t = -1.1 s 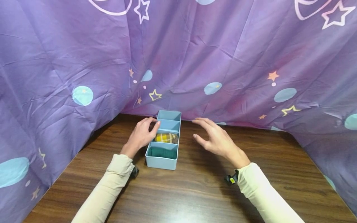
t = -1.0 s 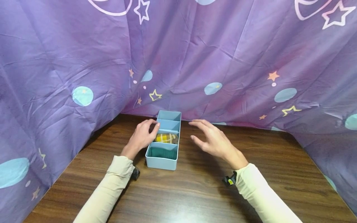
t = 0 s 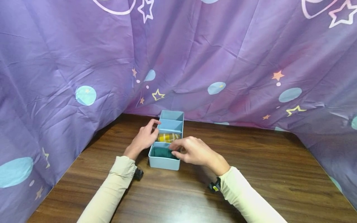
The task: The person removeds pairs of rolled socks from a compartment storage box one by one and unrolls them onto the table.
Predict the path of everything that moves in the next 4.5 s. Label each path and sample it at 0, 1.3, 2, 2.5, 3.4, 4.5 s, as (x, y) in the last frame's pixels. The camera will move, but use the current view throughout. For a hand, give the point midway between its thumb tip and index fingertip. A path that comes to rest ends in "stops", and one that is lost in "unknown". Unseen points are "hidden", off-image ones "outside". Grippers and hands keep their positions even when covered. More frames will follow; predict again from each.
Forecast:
dark green sock: (163, 152) (162, 152) (164, 151) (168, 149) (178, 143) (196, 156)
right hand: (176, 150) (174, 155) (174, 151) (176, 146) (187, 141) (204, 150)

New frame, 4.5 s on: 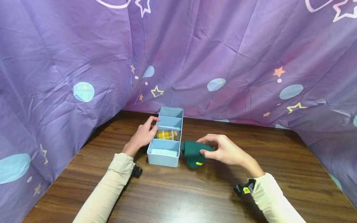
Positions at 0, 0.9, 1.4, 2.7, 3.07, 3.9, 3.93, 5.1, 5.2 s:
left hand: (164, 122) (164, 117) (193, 142) (207, 169) (206, 171) (207, 174) stops

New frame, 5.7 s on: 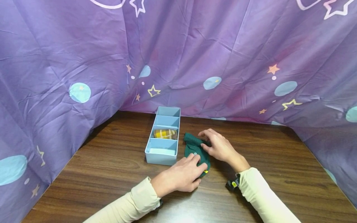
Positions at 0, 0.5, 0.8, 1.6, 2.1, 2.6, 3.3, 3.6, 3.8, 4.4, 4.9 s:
dark green sock: (196, 150) (197, 151) (197, 151) (197, 153) (196, 152) (195, 151) (198, 153) (197, 152) (197, 153) (204, 153) (213, 151)
left hand: (206, 172) (207, 175) (207, 176) (209, 179) (209, 179) (208, 179) (201, 164) (199, 165) (200, 165) (202, 167) (202, 169)
right hand: (204, 140) (205, 142) (206, 142) (207, 139) (210, 136) (213, 137) (208, 140) (208, 141) (209, 141) (213, 141) (220, 140)

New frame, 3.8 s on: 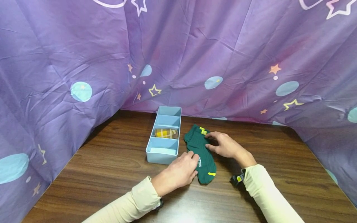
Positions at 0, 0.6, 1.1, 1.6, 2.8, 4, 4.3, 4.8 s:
dark green sock: (201, 152) (207, 153) (216, 151) (216, 151) (213, 140) stops
left hand: (200, 165) (202, 166) (203, 169) (202, 169) (201, 150) (163, 123) stops
right hand: (210, 141) (214, 141) (221, 140) (221, 139) (218, 137) (191, 135) (182, 135) (177, 132)

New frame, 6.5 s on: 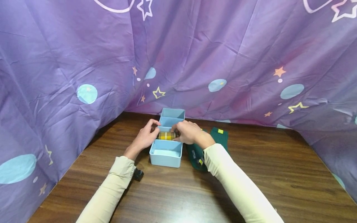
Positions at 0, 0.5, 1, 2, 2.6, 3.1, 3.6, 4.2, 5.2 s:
yellow and brown plaid socks: (168, 136) (168, 135) (169, 133) (175, 126) (188, 130) (204, 134) (220, 140) (239, 146) (245, 148)
right hand: (177, 136) (177, 137) (177, 133) (185, 126) (198, 131) (214, 135) (230, 140) (248, 147) (254, 148)

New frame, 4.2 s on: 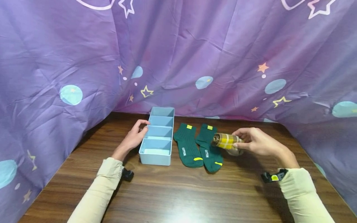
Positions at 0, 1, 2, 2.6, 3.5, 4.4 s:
yellow and brown plaid socks: (227, 142) (233, 143) (233, 142) (234, 144) (233, 144) (230, 141)
left hand: (154, 125) (155, 125) (225, 148) (230, 152) (230, 154) (232, 156)

